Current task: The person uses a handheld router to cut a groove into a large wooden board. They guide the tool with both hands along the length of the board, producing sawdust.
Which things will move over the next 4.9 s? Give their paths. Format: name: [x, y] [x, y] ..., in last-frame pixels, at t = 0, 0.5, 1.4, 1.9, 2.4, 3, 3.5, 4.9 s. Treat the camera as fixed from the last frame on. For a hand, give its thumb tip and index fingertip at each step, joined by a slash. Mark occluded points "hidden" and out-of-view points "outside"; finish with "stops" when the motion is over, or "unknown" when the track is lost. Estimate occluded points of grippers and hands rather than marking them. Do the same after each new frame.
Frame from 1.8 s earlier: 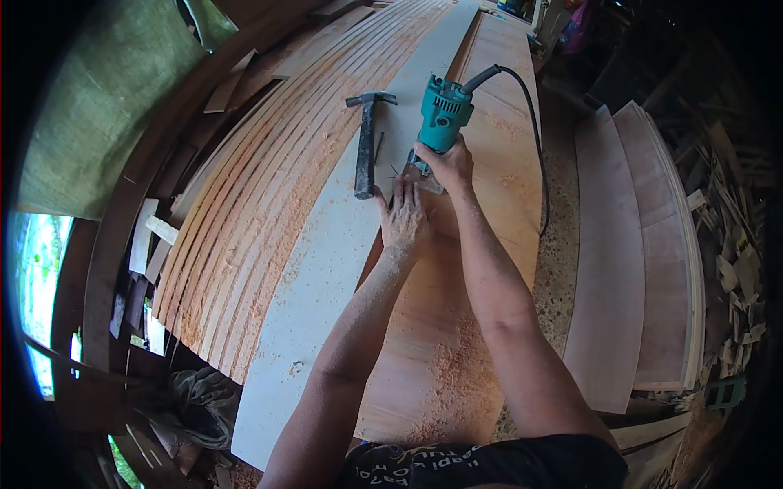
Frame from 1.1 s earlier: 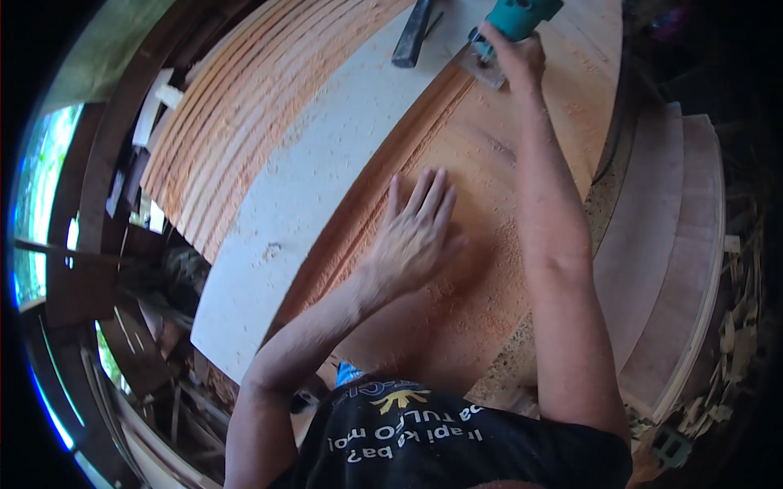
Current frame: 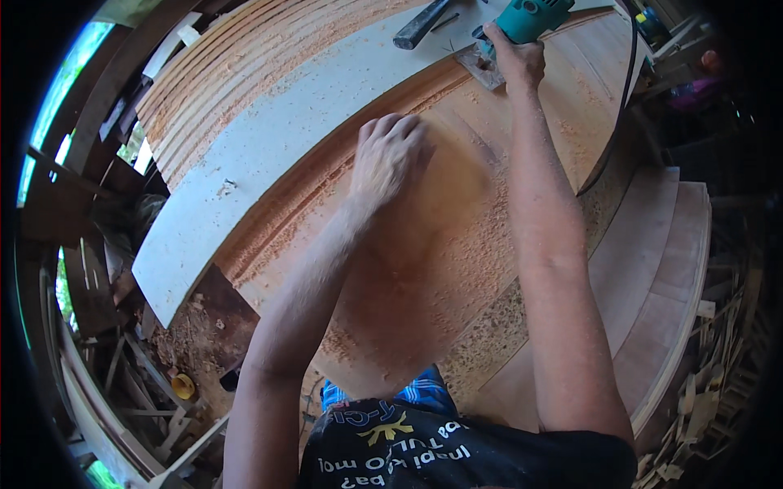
left hand: [428, 143]/[420, 120] [469, 89]/[471, 74] [471, 87]/[470, 77] [473, 82]/[472, 78] [475, 83]/[474, 77] [478, 81]/[477, 73] [479, 79]/[477, 71] [491, 75]/[487, 69]
right hand: [484, 26]/[514, 39] [483, 28]/[523, 42] [485, 30]/[522, 43] [488, 30]/[524, 40] [490, 30]/[525, 42] [494, 30]/[528, 43] [494, 28]/[529, 41] [503, 26]/[534, 40]

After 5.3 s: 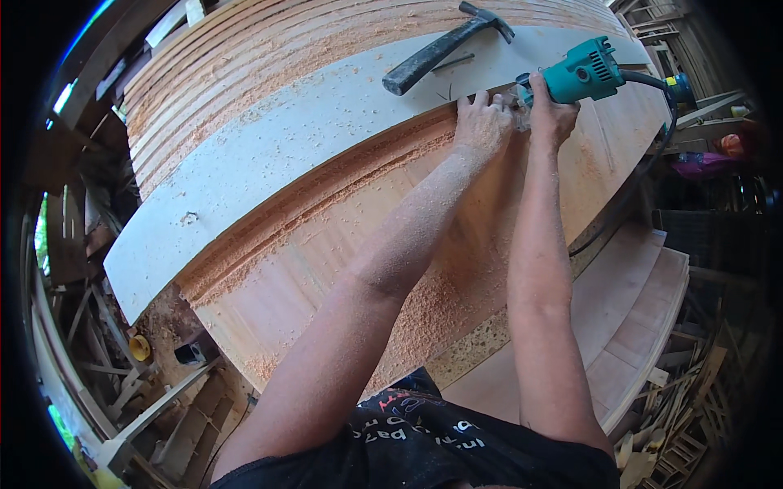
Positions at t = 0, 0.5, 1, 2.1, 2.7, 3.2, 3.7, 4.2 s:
teal handheld router: [570, 79] [573, 76] [575, 76] [582, 74] [586, 74] [588, 72] [586, 75] [567, 60]
left hand: [500, 117]/[500, 111] [503, 115]/[503, 110] [508, 113]/[508, 108] [519, 111]/[518, 105] [522, 108]/[522, 103] [525, 108]/[526, 101] [530, 107]/[532, 101] [544, 110]/[539, 109]
right hand: [530, 71]/[558, 90] [535, 71]/[562, 90] [540, 70]/[566, 90] [548, 68]/[572, 86] [553, 67]/[573, 83] [555, 66]/[577, 85] [557, 69]/[578, 87] [567, 69]/[574, 93]

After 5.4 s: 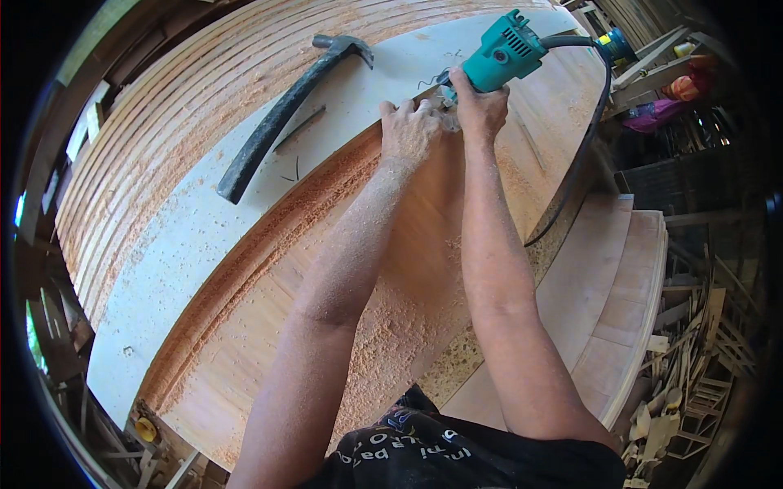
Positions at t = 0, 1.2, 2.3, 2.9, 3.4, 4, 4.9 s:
teal handheld router: [494, 61] [500, 58] [506, 56] [508, 53] stops
left hand: [434, 128]/[427, 118] [442, 119]/[438, 112] [447, 107]/[449, 105] [461, 115]/[451, 102] [454, 104]/[454, 103] [468, 113]/[459, 92] [460, 98]/[461, 95]
right hand: [451, 68]/[488, 80] [462, 63]/[496, 75] [468, 60]/[501, 73] [472, 58]/[503, 72] [475, 57]/[505, 71] stops

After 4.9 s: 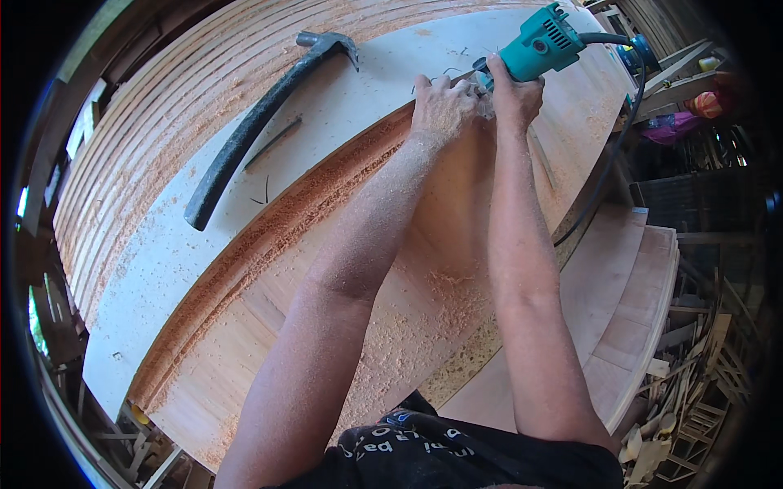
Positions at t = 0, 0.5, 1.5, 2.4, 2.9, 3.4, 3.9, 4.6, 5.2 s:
left hand: [465, 103]/[467, 99] [468, 105]/[467, 96] [474, 97]/[476, 93] [323, 276]/[302, 237] [312, 256]/[288, 233] [366, 222]/[359, 196] [481, 109]/[477, 95] [480, 103]/[478, 92] [481, 98]/[482, 89]
right hand: [489, 55]/[522, 72] [489, 54]/[525, 71] [500, 51]/[532, 69] [497, 48]/[525, 63] [500, 50]/[517, 59] [508, 51]/[519, 57] [502, 50]/[524, 62] [506, 51]/[530, 65] [507, 49]/[533, 64]

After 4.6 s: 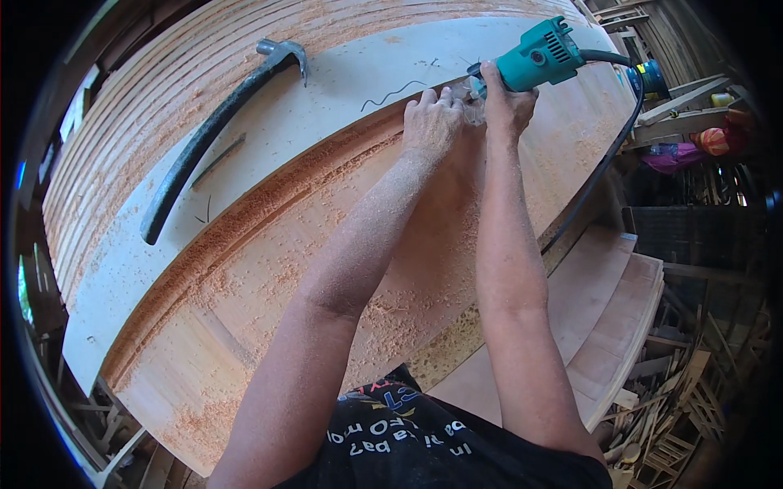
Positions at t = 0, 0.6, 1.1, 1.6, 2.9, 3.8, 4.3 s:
teal handheld router: [527, 64] [530, 63] [534, 61] [536, 60] [544, 59] [548, 58] [552, 58]
left hand: [451, 116]/[451, 104] [454, 110]/[457, 101] [458, 107]/[459, 99] [464, 104]/[463, 99] [474, 102]/[472, 96] [480, 98]/[479, 94] [484, 99]/[482, 94]
right hand: [484, 61]/[515, 78] [488, 59]/[519, 77] [491, 57]/[522, 75] [496, 57]/[524, 74] [506, 55]/[529, 71] [510, 55]/[534, 70] [515, 54]/[536, 70]

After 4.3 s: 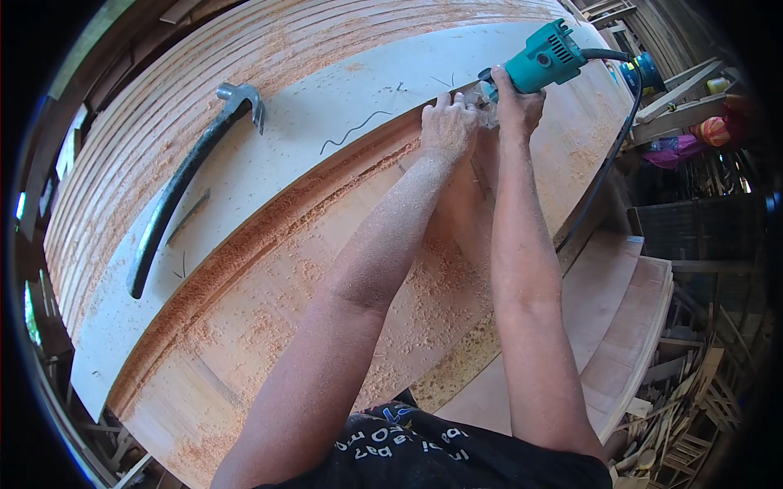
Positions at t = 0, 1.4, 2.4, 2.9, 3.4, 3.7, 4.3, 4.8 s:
teal handheld router: [535, 65] [517, 68] [530, 65] [534, 64] [535, 64] [538, 67] [543, 64] [547, 67]
left hand: [465, 119]/[463, 113] [461, 116]/[463, 107] [470, 115]/[471, 108] [478, 117]/[475, 108] [478, 113]/[476, 107] [479, 113]/[477, 109] [482, 111]/[479, 106] [486, 112]/[485, 108]
right hand: [494, 65]/[520, 80] [487, 67]/[515, 83] [494, 66]/[522, 81] [497, 64]/[526, 80] [499, 64]/[530, 80] [500, 66]/[531, 81] [504, 65]/[532, 76] [513, 65]/[535, 71]

